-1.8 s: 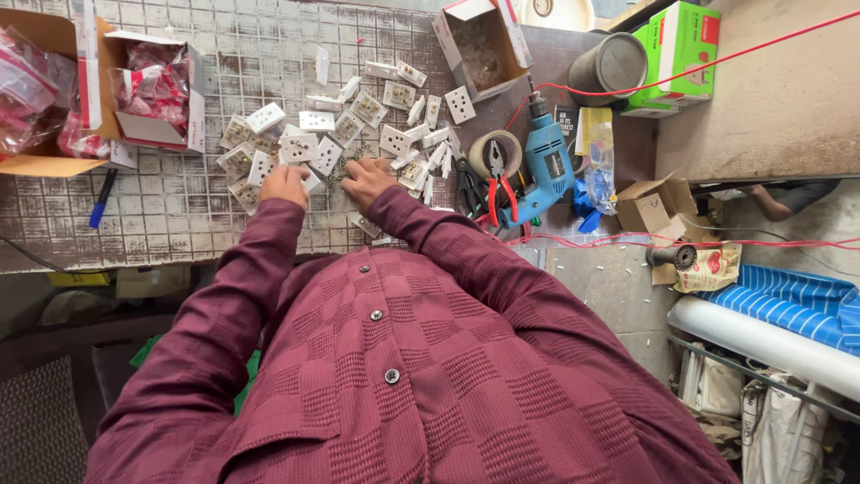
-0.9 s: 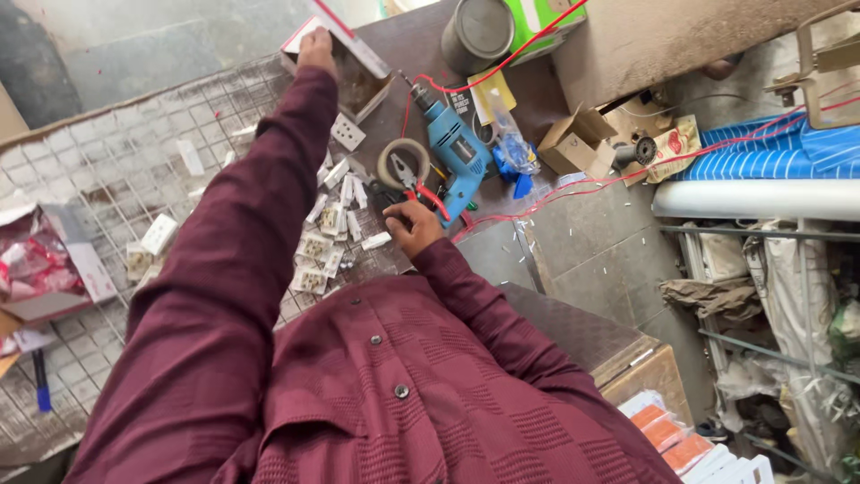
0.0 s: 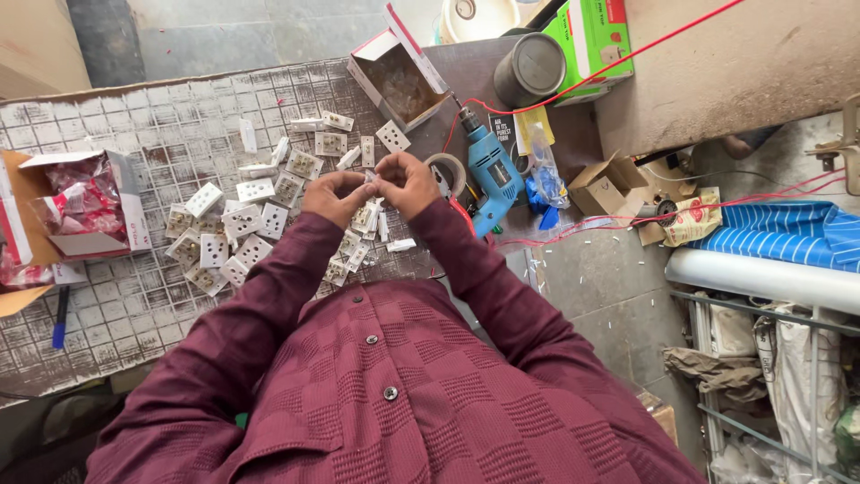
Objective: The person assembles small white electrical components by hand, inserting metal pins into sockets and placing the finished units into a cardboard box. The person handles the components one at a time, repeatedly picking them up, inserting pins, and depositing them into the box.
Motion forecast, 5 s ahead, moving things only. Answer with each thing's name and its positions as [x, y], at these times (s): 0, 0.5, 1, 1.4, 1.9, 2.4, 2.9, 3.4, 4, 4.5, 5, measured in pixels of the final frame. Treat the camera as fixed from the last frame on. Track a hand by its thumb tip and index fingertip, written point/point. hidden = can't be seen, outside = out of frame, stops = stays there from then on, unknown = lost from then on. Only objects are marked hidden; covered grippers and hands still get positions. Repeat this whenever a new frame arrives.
small clear plastic packet of screws: [371, 179] [348, 197] [333, 226] [330, 211] [317, 208] [378, 139] hidden hidden hidden hidden hidden
small clear plastic packet of screws: hidden hidden hidden hidden hidden hidden hidden hidden [326, 201] [323, 213] [328, 221]
left hand: [372, 188]/[367, 180] [343, 209]/[344, 201] [322, 228]/[325, 225] [254, 214]/[254, 216] [290, 230]/[291, 226] [314, 292]/[303, 284] [319, 243]/[307, 244] [308, 227]/[298, 229] [328, 198]/[326, 196] [324, 211]/[323, 213] [322, 223]/[325, 225]
right hand: [374, 180]/[376, 169] [359, 201]/[359, 198] [342, 227]/[339, 226] [334, 213]/[329, 215] [306, 210]/[310, 212] [367, 119]/[371, 106] [328, 150]/[307, 128] [307, 141]/[307, 134] [330, 215]/[328, 199] [325, 223]/[331, 222] [337, 226]/[335, 220]

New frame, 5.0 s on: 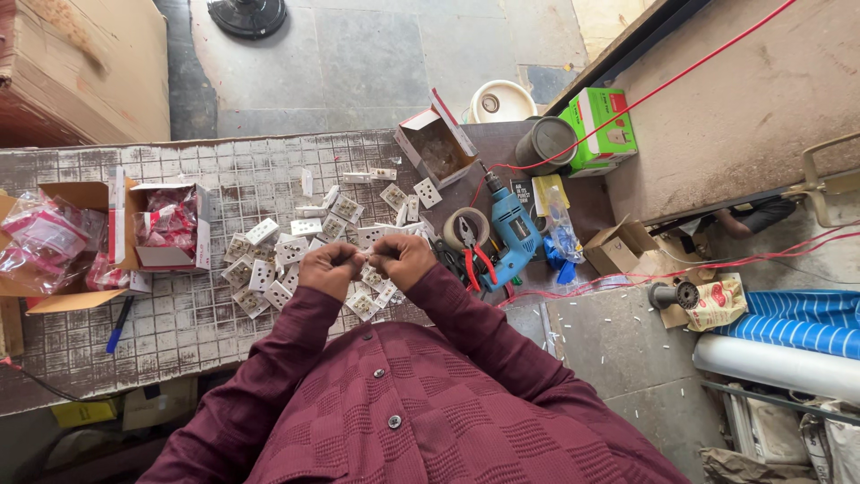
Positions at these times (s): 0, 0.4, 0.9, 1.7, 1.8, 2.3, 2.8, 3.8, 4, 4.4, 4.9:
small clear plastic packet of screws: [365, 254] [374, 263] [372, 250] [355, 268] [355, 266] [357, 258] hidden hidden hidden hidden hidden
small clear plastic packet of screws: hidden hidden hidden hidden hidden hidden hidden hidden [351, 229] [357, 244] [358, 249]
white electrical socket: [306, 226] [306, 226] [306, 226] [306, 226] [306, 226] [306, 226] [312, 222] [284, 251] [277, 257] stops
left hand: [360, 256]/[361, 259] [367, 262]/[370, 267] [364, 248]/[368, 243] [350, 267]/[354, 271] [335, 258]/[339, 259] [358, 258]/[358, 253] [330, 251]/[319, 231] [344, 222]/[341, 220] [347, 230]/[347, 229] [352, 241]/[351, 246] [337, 242]/[334, 237]
right hand: [374, 258]/[373, 253] [379, 278]/[378, 273] [377, 253]/[375, 250] [369, 276]/[363, 278] [372, 281]/[373, 285] [352, 263]/[347, 251] [359, 203]/[355, 185] [355, 210]/[362, 199] [347, 231]/[348, 228] [365, 247]/[361, 249] [365, 252]/[362, 254]

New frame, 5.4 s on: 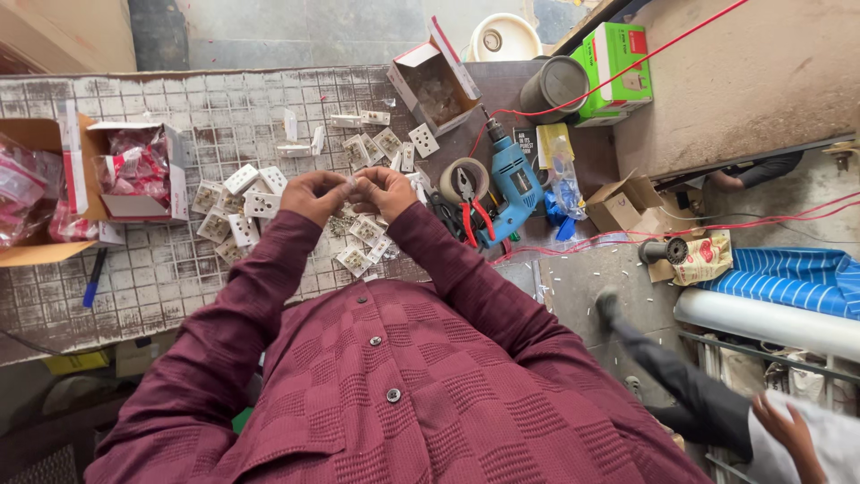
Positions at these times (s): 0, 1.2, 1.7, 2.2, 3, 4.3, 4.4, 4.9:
small clear plastic packet of screws: [352, 184] [335, 179] [342, 194] hidden hidden hidden hidden hidden
left hand: [347, 188]/[347, 185] [328, 176]/[327, 179] [309, 183]/[307, 185] [351, 194]/[351, 173] [371, 253]/[371, 238] [348, 203]/[342, 204] [345, 202]/[336, 200] [336, 202]/[332, 203]
right hand: [357, 180]/[353, 180] [344, 179]/[336, 170] [336, 195]/[329, 184] [394, 88]/[390, 90] [389, 246]/[390, 241] [364, 211]/[356, 207] [358, 209]/[350, 205] [352, 210]/[350, 194]

